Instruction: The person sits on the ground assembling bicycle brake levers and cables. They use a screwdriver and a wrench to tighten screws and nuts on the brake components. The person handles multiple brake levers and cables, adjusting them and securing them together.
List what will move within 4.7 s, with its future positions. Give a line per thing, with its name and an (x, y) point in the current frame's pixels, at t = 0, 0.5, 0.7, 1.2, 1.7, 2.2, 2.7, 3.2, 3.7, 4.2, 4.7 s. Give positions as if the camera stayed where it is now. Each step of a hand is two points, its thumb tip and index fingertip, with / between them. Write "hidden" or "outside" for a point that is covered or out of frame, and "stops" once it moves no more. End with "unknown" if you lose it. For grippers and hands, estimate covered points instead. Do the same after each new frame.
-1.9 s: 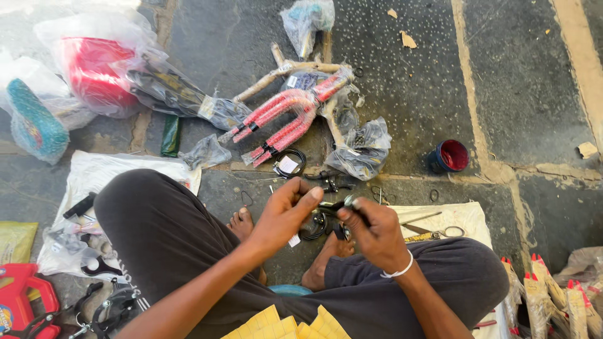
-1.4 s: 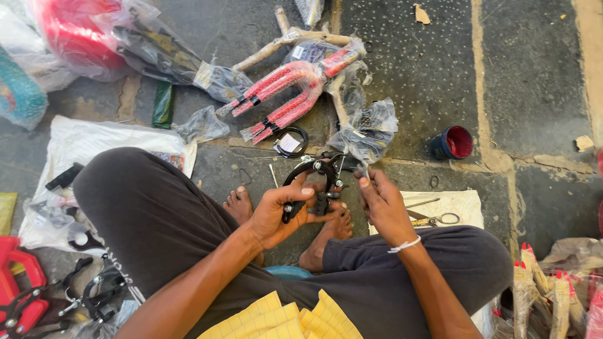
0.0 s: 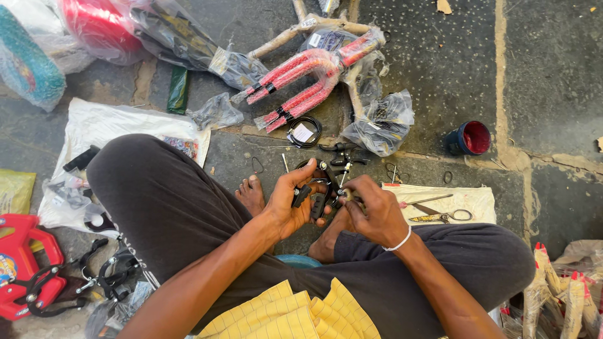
black brake caliper: (318, 186) (318, 188) (324, 190) (330, 188) (334, 190) (327, 192) (321, 184) (322, 186) (345, 217) (359, 246) (363, 255)
small metal wrench: (351, 196) (360, 190) (380, 175) (373, 171) (386, 170) (424, 154) (346, 206) (346, 199) (361, 203) (485, 274) (456, 264)
left hand: (309, 159)/(329, 177) (308, 158)/(333, 176) (313, 162)/(340, 178) (323, 168)/(350, 179) (329, 184)/(346, 185) (332, 193)/(337, 188) (324, 188)/(336, 169) (328, 194)/(335, 166) (346, 246)/(351, 192) (328, 256)/(351, 227) (340, 256)/(350, 240)
right hand: (345, 202)/(346, 188) (348, 199)/(351, 181) (362, 183)/(368, 159) (357, 182)/(362, 159) (366, 180)/(370, 162) (420, 152)/(421, 143) (354, 207)/(351, 185) (348, 204)/(348, 183) (356, 207)/(354, 205) (427, 245)/(431, 227) (424, 285)/(430, 268)

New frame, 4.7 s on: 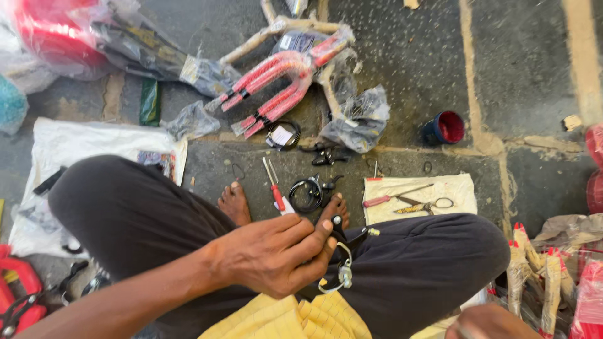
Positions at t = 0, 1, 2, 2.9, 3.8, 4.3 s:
black brake caliper: (339, 259) (325, 265) (317, 227) (317, 221) (316, 205) (249, 195)
small metal wrench: (430, 261) (392, 248) (366, 198) (354, 197) (353, 193) hidden
left hand: (316, 261)/(325, 244) (304, 275)/(326, 233) (318, 266)/(321, 195) (320, 253)/(322, 197) (316, 237)/(318, 197) (226, 194)/(241, 200)
right hand: (403, 283)/(407, 266) (381, 266)/(387, 255) (356, 197)/(363, 185) (343, 190)/(349, 193) (333, 188)/(336, 186) (293, 184)/(300, 185)

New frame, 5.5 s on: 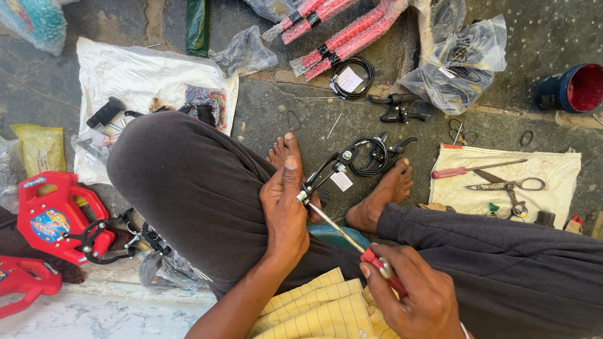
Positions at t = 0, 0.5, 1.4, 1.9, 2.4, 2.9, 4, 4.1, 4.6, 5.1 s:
black brake caliper: (322, 176) (319, 171) (325, 175) (327, 178) (320, 171) (331, 184) (375, 231) (383, 236) (379, 232) (372, 242)
small metal wrench: (386, 269) (379, 286) (389, 276) (381, 289) (426, 233) (380, 151) (394, 226) (396, 227) (426, 225) (389, 243)
red-handled screwdriver: (361, 250) (355, 241) (359, 250) (359, 252) (379, 215) (332, 139) stops
left hand: (290, 160)/(306, 146) (291, 157)/(307, 185) (293, 157)/(309, 183) (298, 159)/(312, 185) (295, 152)/(314, 174) (339, 184)/(321, 152) (394, 236)/(390, 192) (403, 242)/(400, 197) (382, 255)/(397, 209) (385, 253)/(398, 214)
right hand: (367, 269)/(375, 248) (368, 270)/(382, 249) (363, 278)/(375, 258) (363, 282)/(379, 261) (408, 237)/(394, 245) (372, 151)/(382, 158) (403, 240)/(398, 235) (402, 245)/(394, 240) (424, 252)/(429, 236) (399, 246)/(393, 231)

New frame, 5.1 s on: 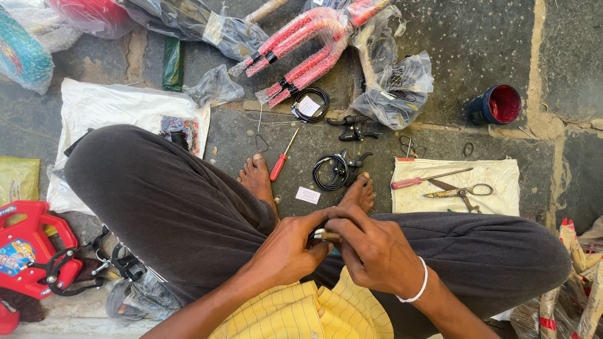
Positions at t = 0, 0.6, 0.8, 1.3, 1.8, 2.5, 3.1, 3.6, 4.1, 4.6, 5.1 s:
black brake caliper: (316, 237) (323, 238) (304, 254) (314, 261) (316, 257) (310, 252) (310, 254) (311, 251) (313, 250) (312, 253) (315, 255)
small metal wrench: (331, 236) (349, 222) (331, 234) (330, 237) (335, 234) (333, 228) (342, 235) (332, 230) (334, 230) (344, 239) (338, 235)
left hand: (327, 246)/(338, 211) (326, 219)/(326, 200) (312, 211)/(333, 221) (314, 219)/(333, 224) (314, 218)/(333, 224) (313, 214)/(330, 222) (314, 218)/(331, 230) (318, 217)/(333, 229) (314, 219)/(328, 234) (313, 220)/(326, 238) (319, 221)/(336, 243)
right hand: (341, 240)/(332, 224) (339, 224)/(349, 218) (326, 235)/(334, 229) (330, 241)/(336, 231) (328, 232)/(340, 232) (355, 224)/(337, 219) (353, 234)/(352, 226) (341, 232)/(335, 227) (342, 232)/(345, 224) (348, 238)/(356, 238) (343, 235)/(347, 227)

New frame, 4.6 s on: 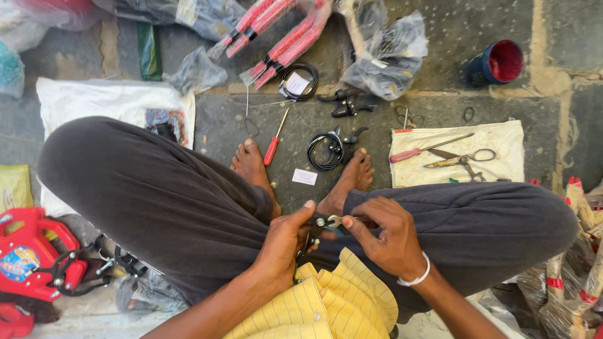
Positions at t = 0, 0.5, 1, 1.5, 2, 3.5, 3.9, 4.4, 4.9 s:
black brake caliper: (311, 237) (315, 239) (324, 238) (320, 234) (298, 237) (316, 259) (317, 248) (316, 246) (313, 243)
small metal wrench: (343, 221) (337, 217) (343, 220) (335, 221) (347, 213) (314, 238) (319, 240) (323, 237) (326, 232)
left hand: (311, 204)/(325, 221) (318, 204)/(336, 225) (330, 209)/(339, 231) (318, 204)/(328, 222) (271, 184)/(287, 209) (324, 215)/(336, 229) (299, 199)/(323, 224) (293, 198)/(314, 222) (305, 223)/(325, 220)
right hand: (347, 220)/(356, 219) (341, 217)/(346, 208) (343, 227)/(358, 221) (330, 223)/(343, 223) (331, 229)/(330, 230) (344, 258)/(340, 234) (330, 253)/(333, 243) (323, 247)/(332, 241) (325, 239)/(328, 232)

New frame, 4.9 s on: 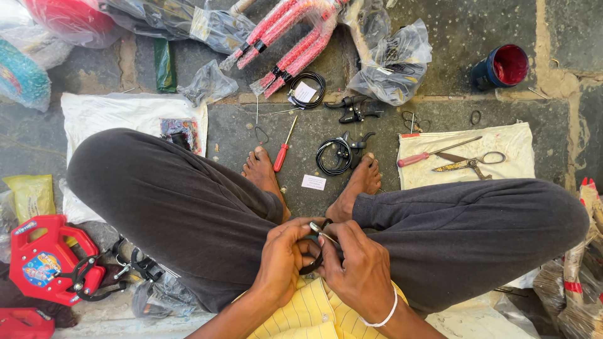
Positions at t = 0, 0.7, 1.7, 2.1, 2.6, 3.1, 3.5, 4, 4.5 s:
small metal wrench: (325, 235) (328, 251) (369, 209) (340, 231) (341, 232) (339, 237) (336, 234) (329, 230) (344, 228)
left hand: (305, 228)/(325, 225) (311, 219)/(326, 232) (314, 211)/(334, 229) (308, 215)/(329, 225) (318, 209)/(332, 226) (311, 211)/(331, 226) stops
right hand: (325, 243)/(327, 236) (349, 279)/(337, 255) (356, 221)/(357, 214) (335, 239)/(339, 229) (333, 238)/(340, 231) (340, 242)/(341, 231) (332, 239)/(339, 230) (334, 239)/(336, 232) (375, 225)/(353, 215)

